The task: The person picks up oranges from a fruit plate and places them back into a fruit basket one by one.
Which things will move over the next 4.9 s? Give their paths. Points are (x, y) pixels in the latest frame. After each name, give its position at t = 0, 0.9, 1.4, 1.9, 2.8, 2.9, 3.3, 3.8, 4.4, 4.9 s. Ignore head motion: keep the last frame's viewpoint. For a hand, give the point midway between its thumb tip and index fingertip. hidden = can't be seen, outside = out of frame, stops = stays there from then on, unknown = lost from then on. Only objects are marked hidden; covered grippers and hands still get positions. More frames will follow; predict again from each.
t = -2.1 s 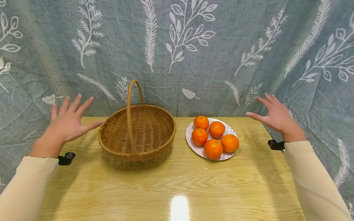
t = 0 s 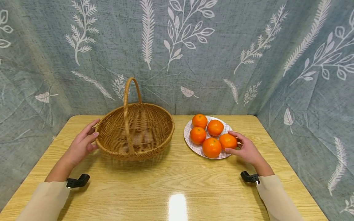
orange: (228, 143) (230, 141) (226, 134) (213, 127) (189, 110) (187, 108) (176, 105) (162, 105) (150, 103) (140, 114)
right hand: (218, 139) (221, 137) (217, 131) (204, 123) (181, 108) (178, 106) (167, 103) (154, 103) (140, 101) (128, 111)

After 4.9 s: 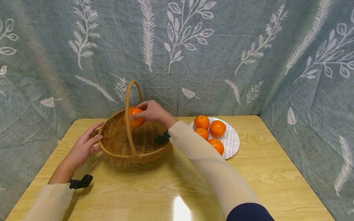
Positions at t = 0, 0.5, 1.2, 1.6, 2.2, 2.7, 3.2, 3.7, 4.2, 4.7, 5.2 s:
orange: (136, 117) (135, 125) (133, 136) (136, 138) (133, 142) stops
right hand: (128, 114) (127, 123) (125, 129) (125, 129) (140, 121) (170, 114) (196, 123) (209, 135) (206, 144) stops

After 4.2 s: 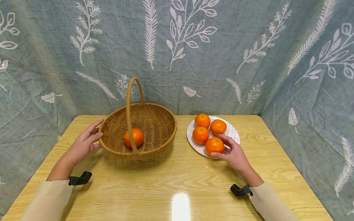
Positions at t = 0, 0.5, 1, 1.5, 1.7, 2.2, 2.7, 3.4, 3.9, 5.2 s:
orange: (215, 147) (215, 147) (214, 147) (210, 142) (208, 140) (198, 133) (186, 126) (169, 116) (157, 110) (137, 110)
right hand: (207, 143) (205, 144) (205, 144) (201, 139) (199, 137) (190, 130) (178, 123) (163, 113) (150, 107) (131, 107)

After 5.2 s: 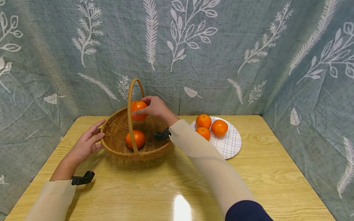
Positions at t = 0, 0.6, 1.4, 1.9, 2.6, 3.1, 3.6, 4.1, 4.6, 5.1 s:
orange: (138, 110) (139, 119) (141, 124) (148, 131) (152, 133) stops
right hand: (132, 108) (133, 117) (135, 124) (141, 118) (152, 111) (179, 110) (201, 113) (213, 119) (213, 122) (210, 124)

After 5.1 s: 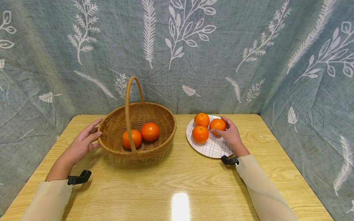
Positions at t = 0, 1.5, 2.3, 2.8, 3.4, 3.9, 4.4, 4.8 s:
orange: (218, 127) (218, 125) (216, 118) (208, 117) (193, 112) (177, 110) (161, 107) (151, 105)
right hand: (209, 123) (209, 121) (206, 115) (199, 114) (184, 109) (169, 106) (153, 103) (142, 102)

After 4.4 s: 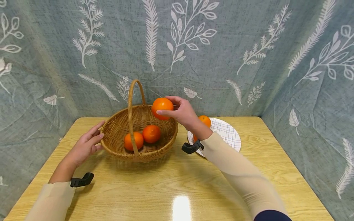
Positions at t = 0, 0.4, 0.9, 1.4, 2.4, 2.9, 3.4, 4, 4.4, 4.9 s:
orange: (163, 109) (153, 107) (141, 108) (136, 114) (132, 125) (136, 128) stops
right hand: (155, 105) (144, 104) (134, 105) (129, 113) (125, 125) (129, 127) (133, 121) (158, 106) (179, 112) (192, 121)

